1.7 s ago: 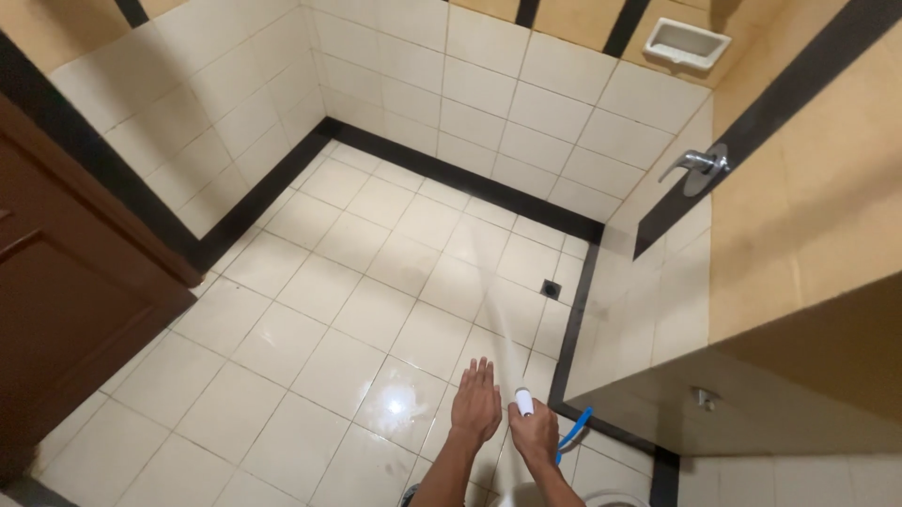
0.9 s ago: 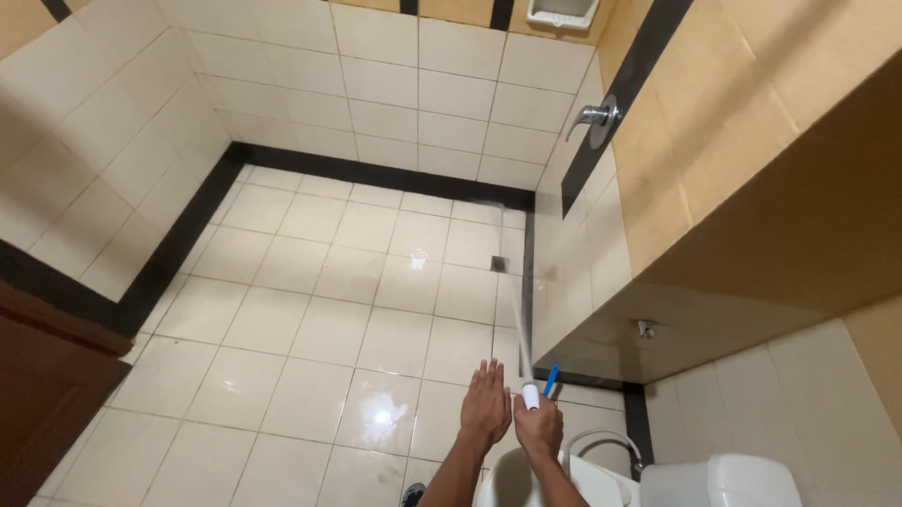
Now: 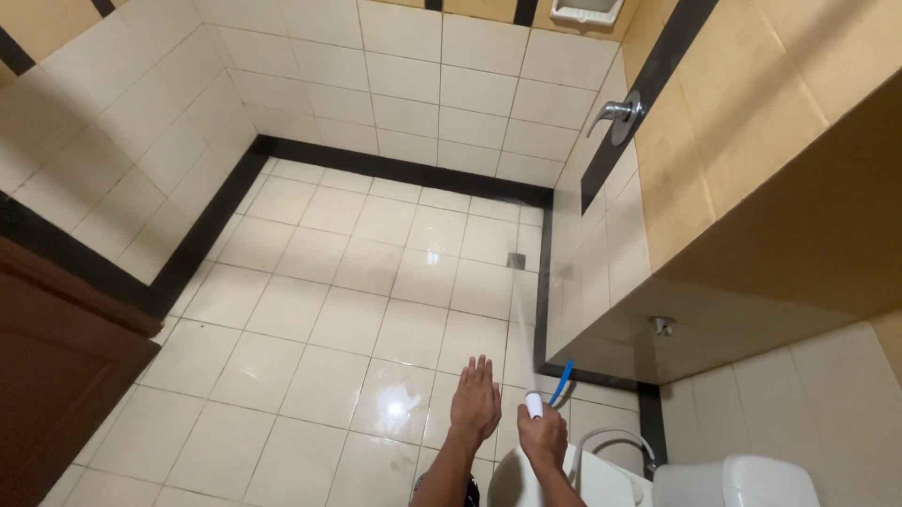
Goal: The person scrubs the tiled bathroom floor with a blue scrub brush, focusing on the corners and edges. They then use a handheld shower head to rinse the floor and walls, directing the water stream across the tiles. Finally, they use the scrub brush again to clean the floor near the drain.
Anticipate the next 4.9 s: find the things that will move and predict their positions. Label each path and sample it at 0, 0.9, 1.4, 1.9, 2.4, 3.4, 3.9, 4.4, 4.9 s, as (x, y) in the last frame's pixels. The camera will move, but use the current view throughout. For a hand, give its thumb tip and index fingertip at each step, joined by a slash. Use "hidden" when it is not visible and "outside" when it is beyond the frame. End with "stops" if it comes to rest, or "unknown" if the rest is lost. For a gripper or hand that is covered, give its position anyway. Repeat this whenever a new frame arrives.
white handheld spray head with hose: (534, 407) (554, 367) (559, 351) (535, 342) (505, 327) (484, 321) (515, 303) (554, 311) (550, 316)
left hand: (496, 385)/(487, 361) (514, 342)/(505, 317) (519, 331)/(511, 306) (505, 327)/(495, 303) (467, 311)/(455, 291) (456, 308)/(443, 288) (490, 301)/(478, 277) (536, 310)/(528, 284) (535, 322)/(527, 296)
right hand: (524, 407)/(529, 415) (542, 366)/(549, 374) (548, 348)/(552, 361) (524, 340)/(530, 351) (493, 328)/(499, 334) (475, 324)/(483, 329) (503, 306)/(510, 312) (541, 310)/(548, 319) (540, 317)/(545, 320)

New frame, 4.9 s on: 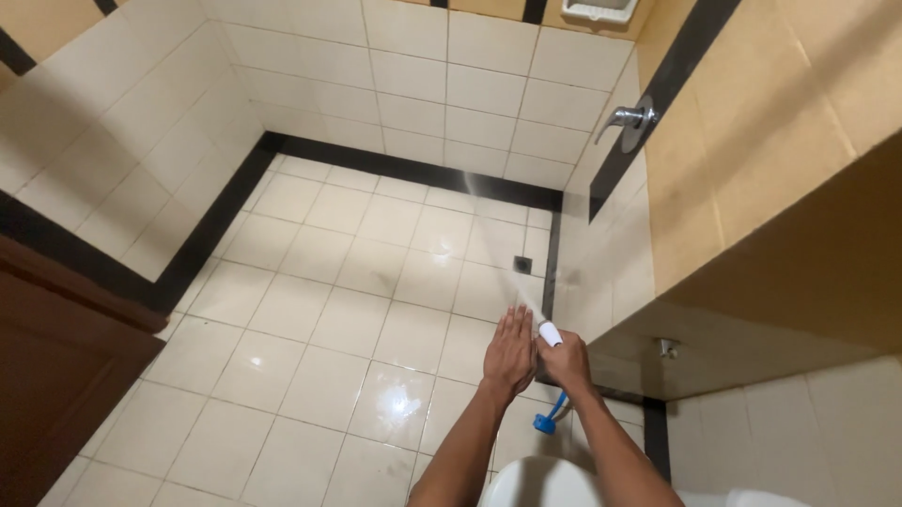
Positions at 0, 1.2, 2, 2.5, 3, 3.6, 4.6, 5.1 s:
white handheld spray head with hose: (550, 334) (515, 299) (508, 281) (501, 252) (503, 267) (485, 294) (500, 280) (519, 269)
left hand: (534, 340)/(527, 312) (499, 306)/(490, 278) (493, 284)/(485, 256) (485, 256)/(473, 234) (483, 269)/(462, 252) (466, 298)/(442, 288) (480, 285)/(459, 273) (500, 268)/(481, 254)
right hand: (539, 335)/(544, 338) (502, 302)/(506, 304) (497, 281)/(502, 285) (488, 256)/(494, 261) (493, 272)/(500, 281) (477, 301)/(487, 307) (492, 287)/(501, 294) (511, 273)/(518, 285)

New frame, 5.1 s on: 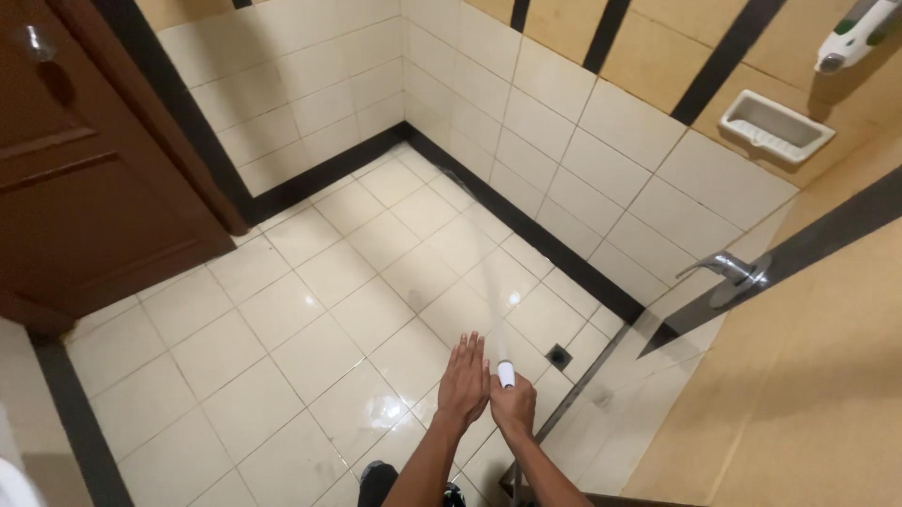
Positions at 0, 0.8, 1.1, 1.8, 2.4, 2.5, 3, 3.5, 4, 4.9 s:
white handheld spray head with hose: (506, 375) (541, 370) (564, 378) (537, 374) (491, 379) (492, 379) (501, 379) (521, 378) (542, 380) (606, 371)
left hand: (485, 362)/(479, 337) (520, 354)/(514, 326) (545, 360)/(540, 331) (517, 357)/(509, 330) (467, 370)/(453, 343) (468, 370)/(453, 344) (475, 369)/(458, 344) (498, 366)/(485, 340) (523, 363)/(513, 335) (589, 348)/(586, 321)
right hand: (493, 374)/(497, 389) (528, 366)/(531, 376) (551, 372)/(553, 384) (524, 371)/(529, 383) (476, 379)/(483, 389) (476, 380)/(484, 391) (487, 381)/(494, 391) (506, 378)/(513, 390) (528, 374)/(532, 386) (593, 361)/(595, 374)

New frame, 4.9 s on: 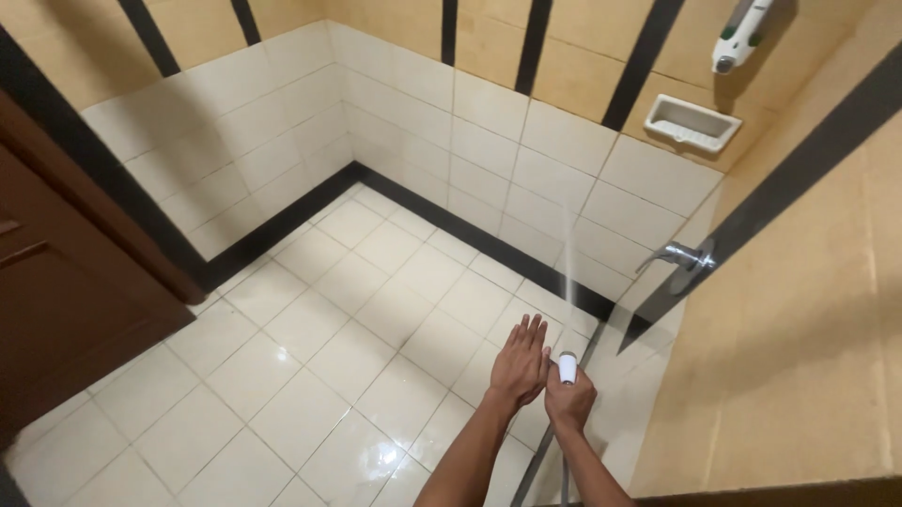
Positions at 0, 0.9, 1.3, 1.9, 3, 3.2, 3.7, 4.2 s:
white handheld spray head with hose: (568, 368) (608, 385) (590, 375) (541, 365) (473, 384) (464, 388) (444, 398) (433, 404)
left hand: (547, 349)/(541, 323) (590, 362)/(583, 332) (572, 353)/(563, 323) (521, 347)/(508, 317) (449, 367)/(431, 340) (440, 369)/(423, 343) (420, 380)/(400, 354) (407, 391)/(385, 367)
right hand: (554, 360)/(559, 373) (595, 378)/(597, 389) (576, 368)/(578, 376) (526, 360)/(531, 372) (460, 385)/(467, 394) (452, 390)/(459, 398) (432, 400)/(438, 406) (421, 408)/(429, 416)

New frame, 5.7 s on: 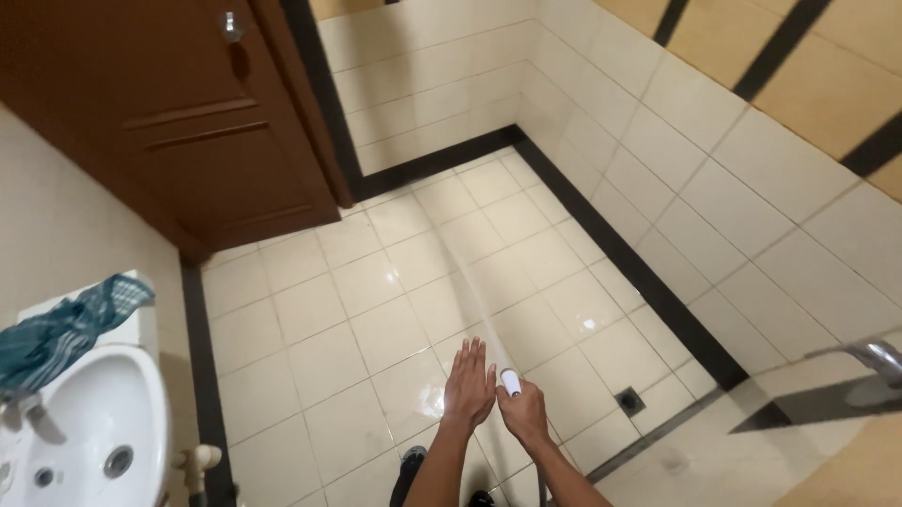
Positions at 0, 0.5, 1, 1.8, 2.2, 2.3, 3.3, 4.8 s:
white handheld spray head with hose: (510, 382) (554, 379) (580, 399) (614, 495) outside outside (623, 496) (648, 484)
left hand: (493, 367)/(480, 343) (539, 362)/(532, 337) (577, 376)/(577, 349) (619, 466)/(629, 438) (629, 482)/(642, 454) (631, 483)/(643, 456) (633, 469)/(647, 437) (658, 452)/(673, 419)
right hand: (499, 386)/(508, 398) (541, 375)/(547, 386) (568, 393)/(569, 406) (607, 479)/(601, 493) (612, 495)/outside (613, 494)/outside (620, 478)/(615, 491) (640, 466)/(638, 475)

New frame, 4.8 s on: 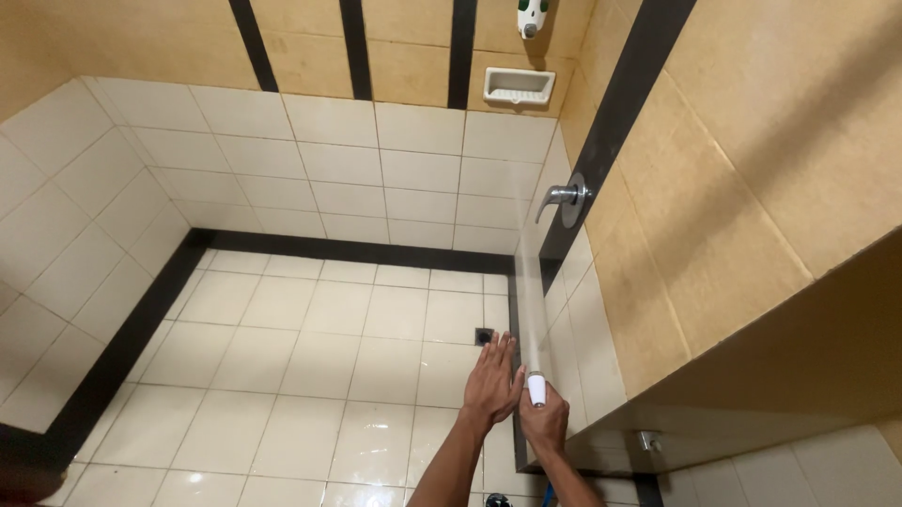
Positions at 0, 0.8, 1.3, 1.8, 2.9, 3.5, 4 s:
white handheld spray head with hose: (537, 390) (551, 400) (545, 401) (542, 406) (533, 409) (574, 397) (573, 393)
left hand: (523, 366)/(510, 337) (535, 377)/(522, 350) (528, 378)/(517, 352) (526, 382)/(513, 356) (518, 386)/(507, 363) (563, 372)/(553, 345) (558, 369)/(546, 341)
right hand: (524, 386)/(528, 392) (537, 397)/(544, 407) (530, 397)/(536, 406) (528, 403)/(532, 415) (521, 407)/(526, 421) (561, 394)/(566, 406) (559, 389)/(565, 398)

